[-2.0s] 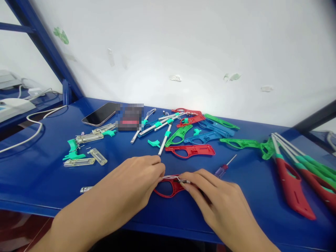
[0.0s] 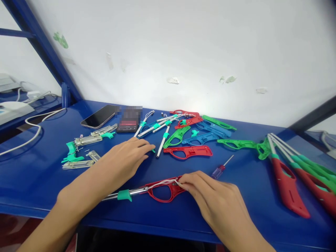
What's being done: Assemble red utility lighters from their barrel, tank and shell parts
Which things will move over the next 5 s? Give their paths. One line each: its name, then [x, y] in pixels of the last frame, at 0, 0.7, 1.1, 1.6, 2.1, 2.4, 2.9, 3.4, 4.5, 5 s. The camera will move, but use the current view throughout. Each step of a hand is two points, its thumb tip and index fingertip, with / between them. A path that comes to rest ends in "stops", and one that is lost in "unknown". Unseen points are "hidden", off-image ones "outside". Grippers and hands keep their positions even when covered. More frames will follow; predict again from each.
red lighter shell half: [174, 189] [175, 189] [178, 186] [180, 185] [179, 185] [180, 186] [180, 185] [180, 185] [186, 191] [189, 185]
metal lighter barrel with green collar and wires: [124, 195] [130, 195] [154, 180] [91, 189] [172, 178] [173, 177] [91, 185] [101, 178] [102, 176] [114, 174]
teal plastic trigger: [154, 150] [165, 158] [165, 165] [170, 185] [166, 186] [168, 186] [168, 180] [171, 179] [172, 182] [180, 183]
left hand: [142, 156]/[155, 149] [156, 163]/[165, 166] [161, 167]/[169, 159] [162, 179]/[174, 189] [150, 178]/[173, 186] [148, 180]/[172, 184] [140, 177]/[162, 182] [145, 177]/[160, 183] [160, 177]/[167, 182] [160, 180]/[173, 182]
right hand: [186, 182]/[180, 184] [186, 184]/[179, 184] [190, 179]/[185, 177] [191, 177]/[184, 177] [190, 179]/[183, 180] [191, 180]/[183, 179] [189, 180]/[183, 180] [187, 182]/[182, 181] [195, 178]/[190, 180] [196, 177]/[191, 179]

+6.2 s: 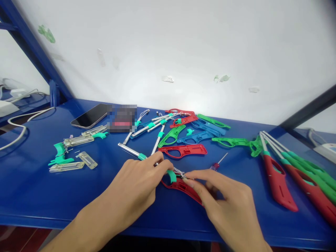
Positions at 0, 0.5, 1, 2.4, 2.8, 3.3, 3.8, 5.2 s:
teal plastic trigger: [172, 176] [172, 175] [175, 176] [174, 177] [174, 177] [176, 179] [178, 179] [176, 182]
left hand: [148, 171]/[167, 173] [149, 171]/[168, 170] [159, 172]/[170, 168] [151, 176]/[167, 178] [153, 175]/[167, 179] [156, 176]/[166, 181] [167, 177]/[170, 182] [165, 177]/[167, 185]

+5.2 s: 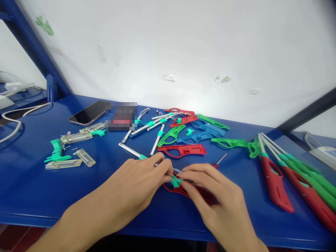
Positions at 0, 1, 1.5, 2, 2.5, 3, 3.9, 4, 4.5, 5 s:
red lighter shell half: [184, 190] [185, 192] [185, 190] [185, 186] [186, 185] [188, 185] [187, 185] [188, 185] [190, 183] [192, 184]
teal plastic trigger: [176, 181] [178, 186] [179, 181] [177, 181] [175, 187] [179, 188] [179, 177] stops
left hand: [165, 177]/[166, 184] [144, 186]/[169, 189] [156, 183]/[166, 192] [167, 177]/[170, 184] [165, 182]/[168, 190] [171, 182]/[173, 191] [168, 173]/[173, 175] [167, 173]/[174, 174] [166, 172]/[177, 173] [162, 175]/[173, 176]
right hand: [186, 180]/[179, 180] [188, 176]/[185, 182] [189, 176]/[186, 180] [189, 174]/[188, 181] [190, 173]/[188, 178] [190, 173]/[187, 175] [195, 176]/[187, 170] [195, 176]/[187, 170] [197, 175]/[189, 171] [203, 173]/[193, 167]

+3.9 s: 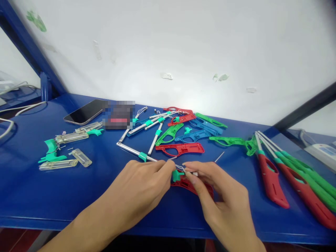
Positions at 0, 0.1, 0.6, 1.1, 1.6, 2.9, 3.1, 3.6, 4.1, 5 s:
red lighter shell half: [185, 184] [185, 184] [187, 181] [189, 183] [189, 183] [189, 183] [189, 183] [189, 181] [190, 182] [191, 193]
left hand: [166, 172]/[171, 174] [165, 172]/[172, 172] [164, 171]/[174, 172] [160, 174]/[171, 175] [157, 175]/[170, 177] [154, 174]/[178, 172] [155, 173]/[179, 173] [153, 172]/[180, 171] [172, 170]/[181, 171] [157, 171]/[178, 177]
right hand: [193, 174]/[184, 169] [193, 174]/[185, 169] [195, 173]/[187, 169] [200, 172]/[191, 166] [198, 171]/[187, 167] [198, 172]/[190, 167] [196, 172]/[190, 168] [196, 173]/[190, 170] [196, 171]/[194, 168] [193, 176]/[199, 180]

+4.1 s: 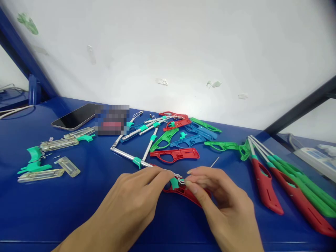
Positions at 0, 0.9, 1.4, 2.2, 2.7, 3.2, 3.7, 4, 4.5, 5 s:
red lighter shell half: [185, 192] [186, 205] [186, 205] [179, 196] [178, 190] [184, 193] stops
metal lighter barrel with green collar and wires: [137, 162] [138, 165] [138, 165] [137, 161] [136, 160] [134, 167] [132, 168] [132, 168] [132, 168] [135, 169]
teal plastic trigger: [174, 183] [174, 188] [174, 192] [169, 185] [168, 183] [171, 189] stops
left hand: [166, 180]/[176, 181] [151, 180]/[173, 186] [149, 189]/[171, 194] [153, 178]/[172, 182] [148, 174]/[164, 177] [144, 184]/[168, 184] [156, 181]/[165, 184] [156, 181]/[165, 185] [159, 178]/[164, 184] [148, 179]/[164, 186]
right hand: [191, 180]/[189, 177] [188, 185]/[195, 189] [187, 187]/[192, 195] [182, 191]/[178, 197] [180, 192]/[177, 198] [188, 197]/[184, 203] [189, 195]/[184, 201] [189, 195]/[184, 201] [192, 197]/[185, 203] [192, 194]/[186, 201]

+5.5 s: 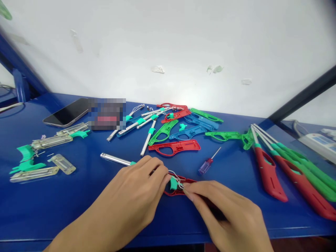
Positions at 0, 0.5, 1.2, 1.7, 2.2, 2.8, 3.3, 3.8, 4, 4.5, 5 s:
red lighter shell half: [185, 187] [186, 186] [190, 203] [192, 207] [192, 208] [195, 201] [196, 200] [195, 200] [196, 201] [197, 200] [199, 202]
metal lighter barrel with green collar and wires: [132, 164] [135, 165] [134, 179] [134, 180] [118, 180] [127, 180] [132, 181] [121, 181] [121, 181] [124, 181] [126, 182]
teal plastic trigger: [173, 183] [174, 182] [181, 201] [182, 200] [180, 201] [182, 201] stops
left hand: [165, 176]/[168, 182] [155, 194]/[181, 186] [164, 204]/[177, 207] [175, 208]/[185, 208] [140, 202]/[177, 198] [164, 193]/[173, 197] [164, 198]/[175, 200] [144, 197]/[173, 195] [148, 191]/[176, 192] [149, 194]/[175, 193] [145, 202]/[171, 200]
right hand: [194, 188]/[185, 194] [196, 194]/[185, 192] [192, 194]/[184, 189] [191, 192]/[179, 197] [189, 192]/[181, 196] [185, 197]/[179, 195] [186, 198]/[180, 196] [187, 198]/[176, 191] [188, 196]/[177, 196] [192, 194]/[178, 193] [195, 195]/[186, 194]

